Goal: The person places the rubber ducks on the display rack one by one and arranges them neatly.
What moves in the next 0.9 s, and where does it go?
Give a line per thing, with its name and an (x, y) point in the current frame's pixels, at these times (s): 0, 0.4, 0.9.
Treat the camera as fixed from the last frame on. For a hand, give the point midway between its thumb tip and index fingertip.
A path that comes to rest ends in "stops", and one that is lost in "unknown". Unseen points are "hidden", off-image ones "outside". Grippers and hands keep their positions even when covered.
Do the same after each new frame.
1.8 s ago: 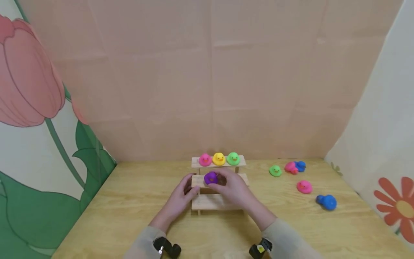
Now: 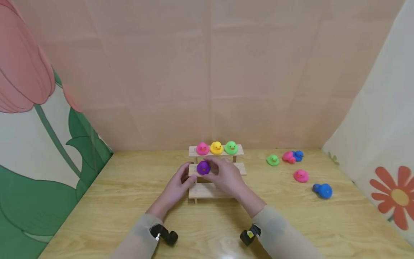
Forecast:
right hand: (211, 167) (213, 167) (235, 165)

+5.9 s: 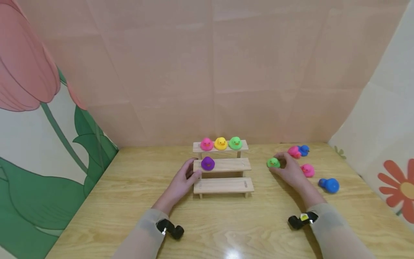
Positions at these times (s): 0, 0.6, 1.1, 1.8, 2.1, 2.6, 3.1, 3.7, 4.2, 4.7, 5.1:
green rubber duck: (274, 163) (268, 155) (259, 155) (244, 157) (237, 163) (227, 163) (224, 163) stops
right hand: (280, 162) (275, 156) (268, 156) (252, 159) (245, 163) (235, 164) (231, 163) stops

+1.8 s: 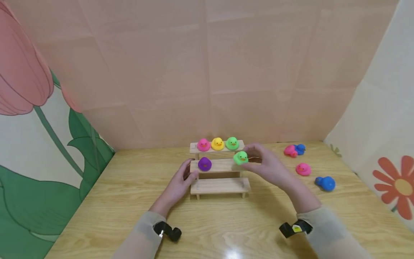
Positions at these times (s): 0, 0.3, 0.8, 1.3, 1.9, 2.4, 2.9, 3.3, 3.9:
green rubber duck: (241, 158) (234, 163) (224, 164) (221, 163) stops
right hand: (249, 159) (242, 164) (232, 164) (228, 164) (226, 164) (226, 165) (226, 164) (227, 163) (245, 157)

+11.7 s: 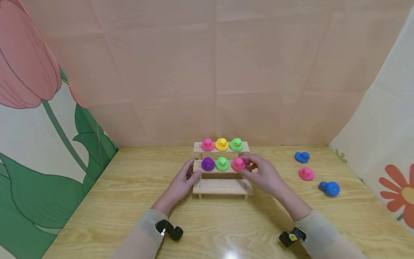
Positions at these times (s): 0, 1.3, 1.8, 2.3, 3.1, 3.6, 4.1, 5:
right hand: (247, 165) (246, 166) (248, 165) (268, 164) (308, 171) (320, 175) (326, 181) (331, 182)

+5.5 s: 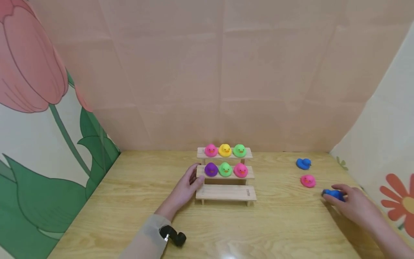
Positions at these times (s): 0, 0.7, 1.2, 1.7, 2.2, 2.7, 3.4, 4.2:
blue rubber duck: (333, 194) (334, 196) (317, 184) (295, 173) (279, 167) (265, 165) (244, 172) (222, 188)
right hand: (337, 190) (341, 191) (322, 182) (302, 172) (284, 167) (272, 165) (251, 173) (229, 189)

